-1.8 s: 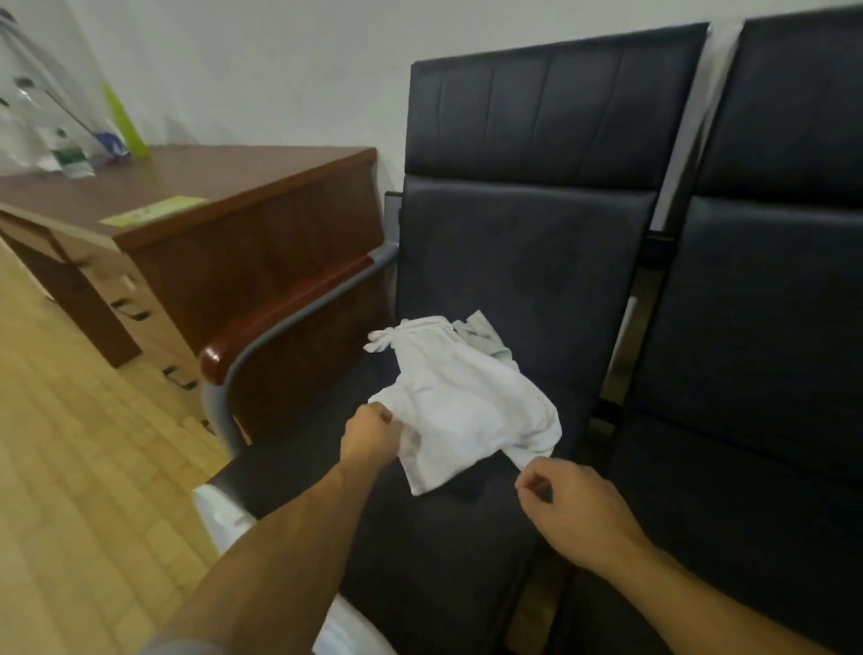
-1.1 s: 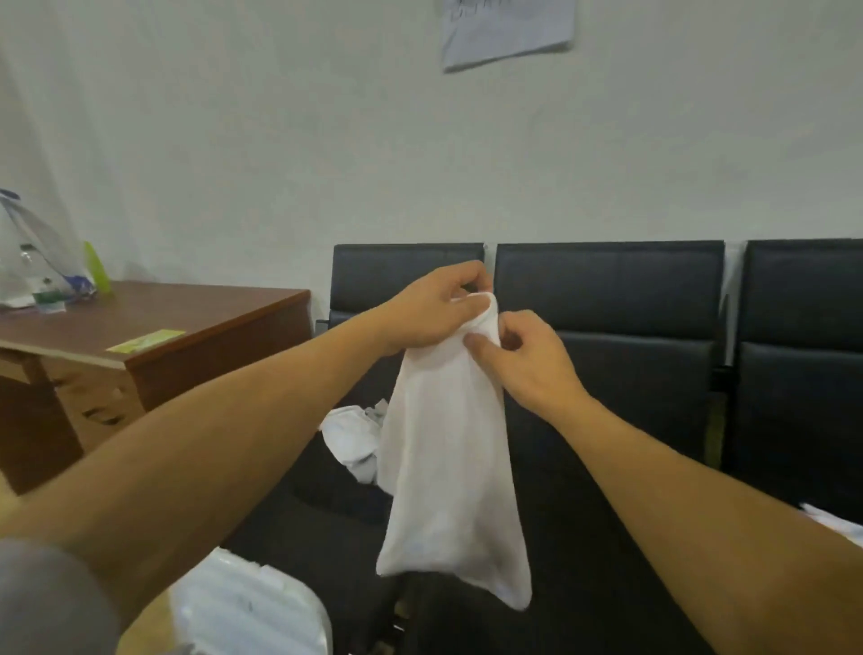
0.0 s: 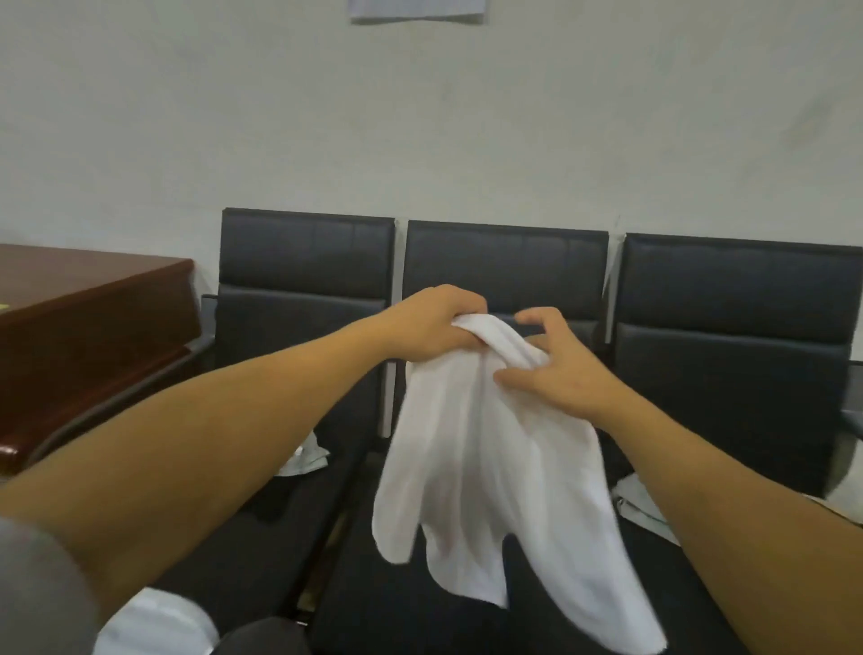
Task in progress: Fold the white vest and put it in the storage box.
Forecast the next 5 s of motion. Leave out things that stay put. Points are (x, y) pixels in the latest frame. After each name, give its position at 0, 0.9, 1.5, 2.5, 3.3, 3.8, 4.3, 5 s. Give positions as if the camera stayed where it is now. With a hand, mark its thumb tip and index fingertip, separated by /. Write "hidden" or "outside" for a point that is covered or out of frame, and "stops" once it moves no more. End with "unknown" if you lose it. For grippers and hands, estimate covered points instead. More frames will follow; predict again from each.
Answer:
white vest: (502, 466) (483, 449) (488, 472) (472, 495) (469, 482) (472, 508) (484, 315) (465, 562)
left hand: (483, 340)/(476, 342) (374, 283)/(383, 280) (389, 323)/(404, 305) (410, 403)/(424, 397) (419, 367)/(435, 396) (433, 385)/(433, 380) (443, 172)/(448, 170) (420, 607)/(418, 612)
right hand: (498, 371)/(510, 325) (527, 393)/(549, 392) (571, 359)/(570, 341) (506, 354)/(498, 345) (501, 337)/(501, 342) (525, 408)/(521, 408) (565, 190)/(565, 181) outside

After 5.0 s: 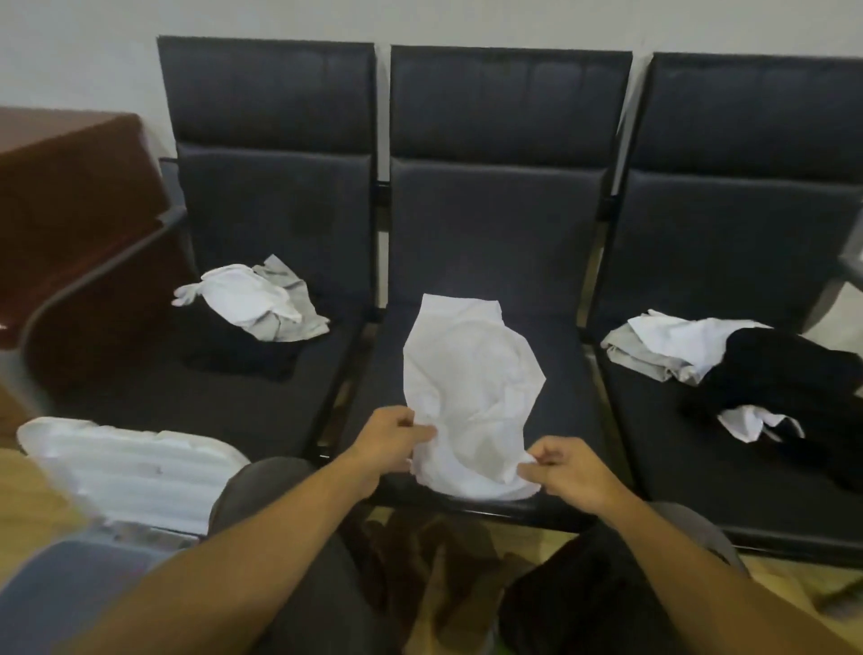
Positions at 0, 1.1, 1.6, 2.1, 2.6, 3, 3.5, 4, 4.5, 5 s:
white vest: (472, 396) (467, 409) (466, 416) (476, 409) (475, 401) (479, 399) (476, 395) (477, 398) stops
left hand: (433, 431)/(431, 436) (421, 448)/(400, 433) (443, 377)/(434, 355) (427, 369)/(407, 353) (445, 346)/(430, 322) (445, 339)/(427, 319) (442, 337)/(428, 318) (438, 439)/(429, 428) (428, 468)/(427, 452) (411, 467)/(410, 467)
right hand: (519, 474)/(526, 477) (536, 429)/(551, 432) (509, 379)/(515, 373) (576, 373)/(582, 368) (527, 355)/(543, 335) (536, 339)/(547, 328) (555, 328)/(563, 307) (533, 420)/(532, 415) (539, 424)/(533, 422) (500, 425)/(508, 422)

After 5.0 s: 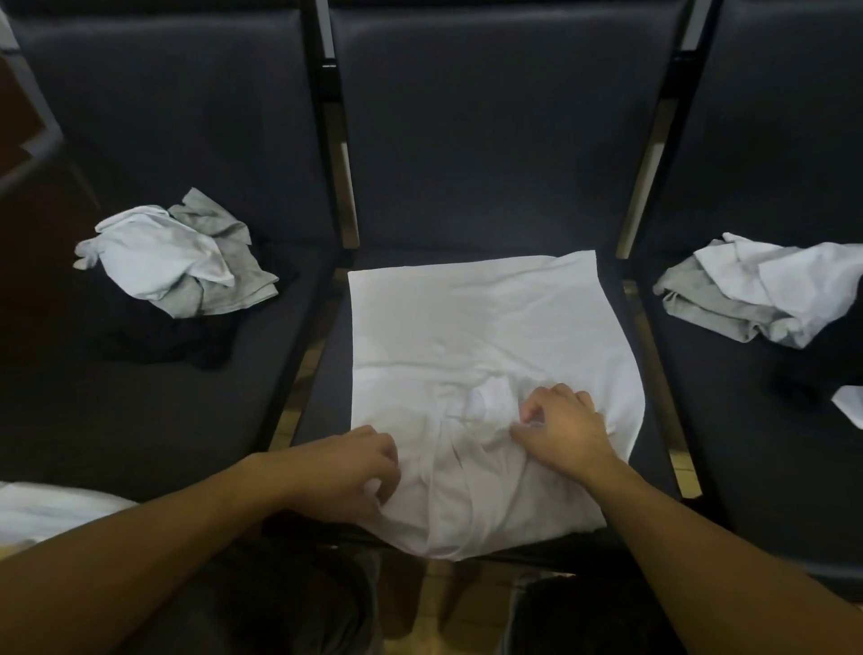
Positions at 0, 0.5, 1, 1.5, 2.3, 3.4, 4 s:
white vest: (485, 396) (488, 396) (488, 385) (487, 367) (491, 379) (488, 404) (513, 408)
left hand: (382, 507)/(382, 506) (456, 410)/(434, 405) (450, 311)/(435, 311) (457, 509)/(431, 472) (387, 497)/(401, 468) (378, 506)/(379, 505) (411, 450)/(420, 451)
right hand: (513, 423)/(524, 419) (516, 402)/(526, 413) (551, 331)/(548, 335) (537, 408)/(558, 411) (564, 443)/(572, 432) (568, 514)/(581, 498) (439, 555)/(443, 479)

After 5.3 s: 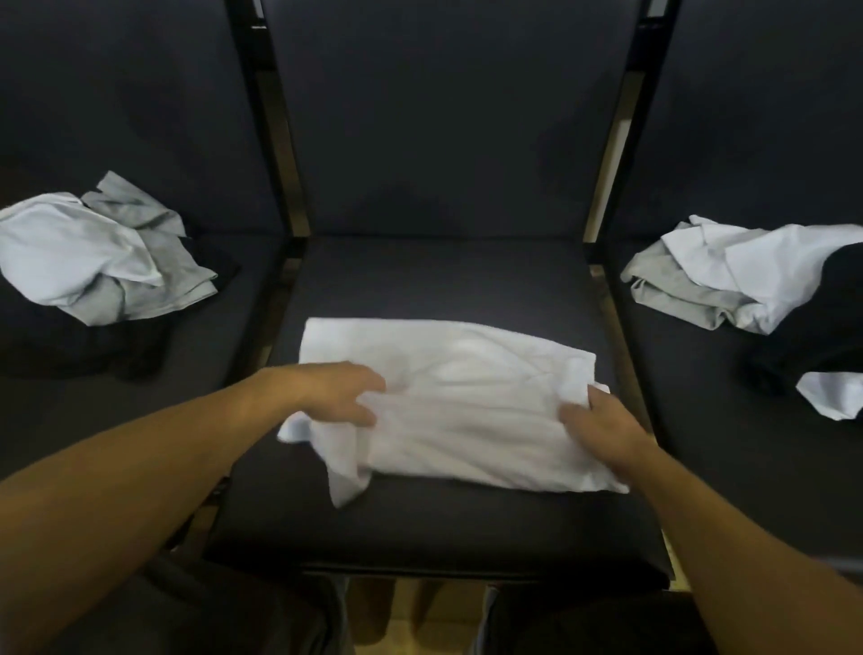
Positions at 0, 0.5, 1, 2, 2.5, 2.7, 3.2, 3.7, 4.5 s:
white vest: (458, 402) (454, 396) (444, 373) (451, 370) (459, 369) (448, 378) (417, 404) (425, 392) (433, 386)
left hand: (377, 418)/(385, 410) (327, 379)/(330, 368) (315, 343)/(323, 330) (306, 438)/(282, 445) (331, 410)/(321, 424) (383, 359)/(382, 377) (381, 421)/(355, 366) (384, 377)/(394, 391) (382, 365)/(384, 305)
right hand: (564, 406)/(559, 405) (576, 341)/(576, 346) (568, 316)/(580, 330) (495, 395)/(498, 351) (390, 456)/(390, 392) (342, 474)/(358, 410) (420, 433)/(425, 419) (457, 415)/(429, 375) (487, 349)/(486, 346)

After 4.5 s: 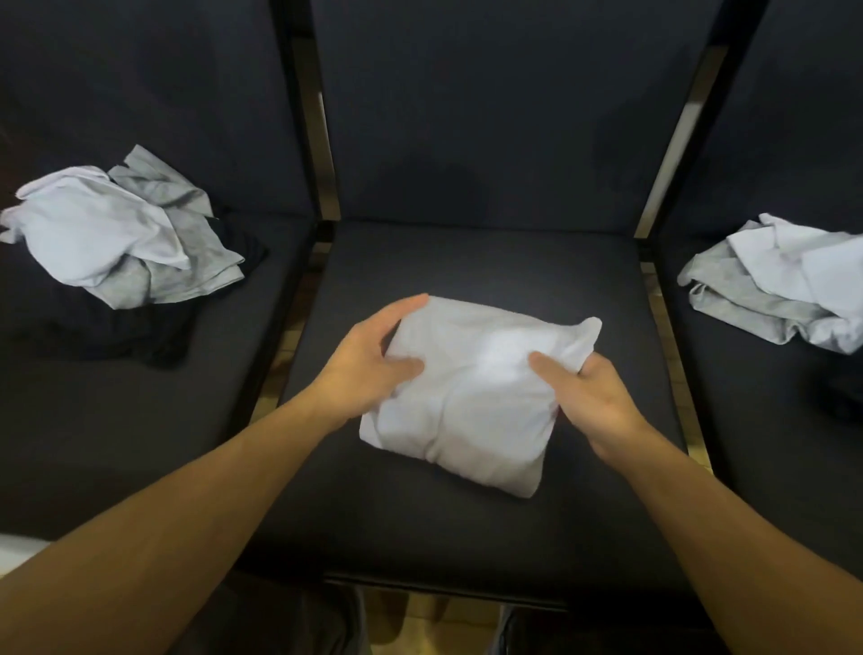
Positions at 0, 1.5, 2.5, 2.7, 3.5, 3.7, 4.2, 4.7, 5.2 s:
white vest: (472, 392) (431, 438) hidden hidden outside outside outside outside outside
left hand: (418, 367)/(423, 302) (383, 380)/(364, 275) outside outside outside outside outside outside outside
right hand: (533, 355)/(532, 352) (504, 435)/(550, 333) outside outside outside outside outside outside outside

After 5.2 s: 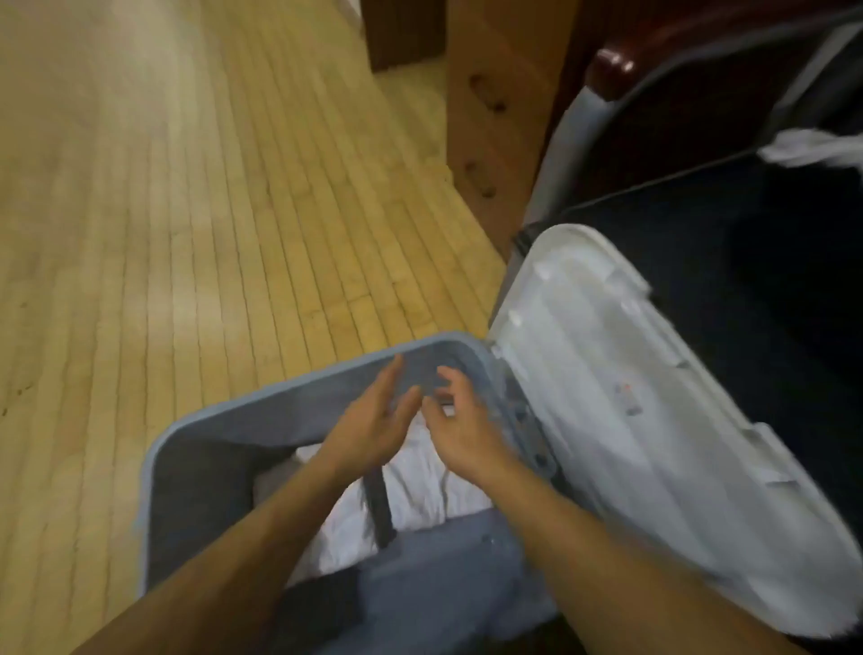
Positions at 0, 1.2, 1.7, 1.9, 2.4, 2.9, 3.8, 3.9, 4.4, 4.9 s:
white vest: (820, 149) (852, 197) outside outside hidden hidden hidden hidden outside outside
left hand: (423, 384)/(399, 355) outside unknown
right hand: (424, 394)/(437, 362) outside unknown

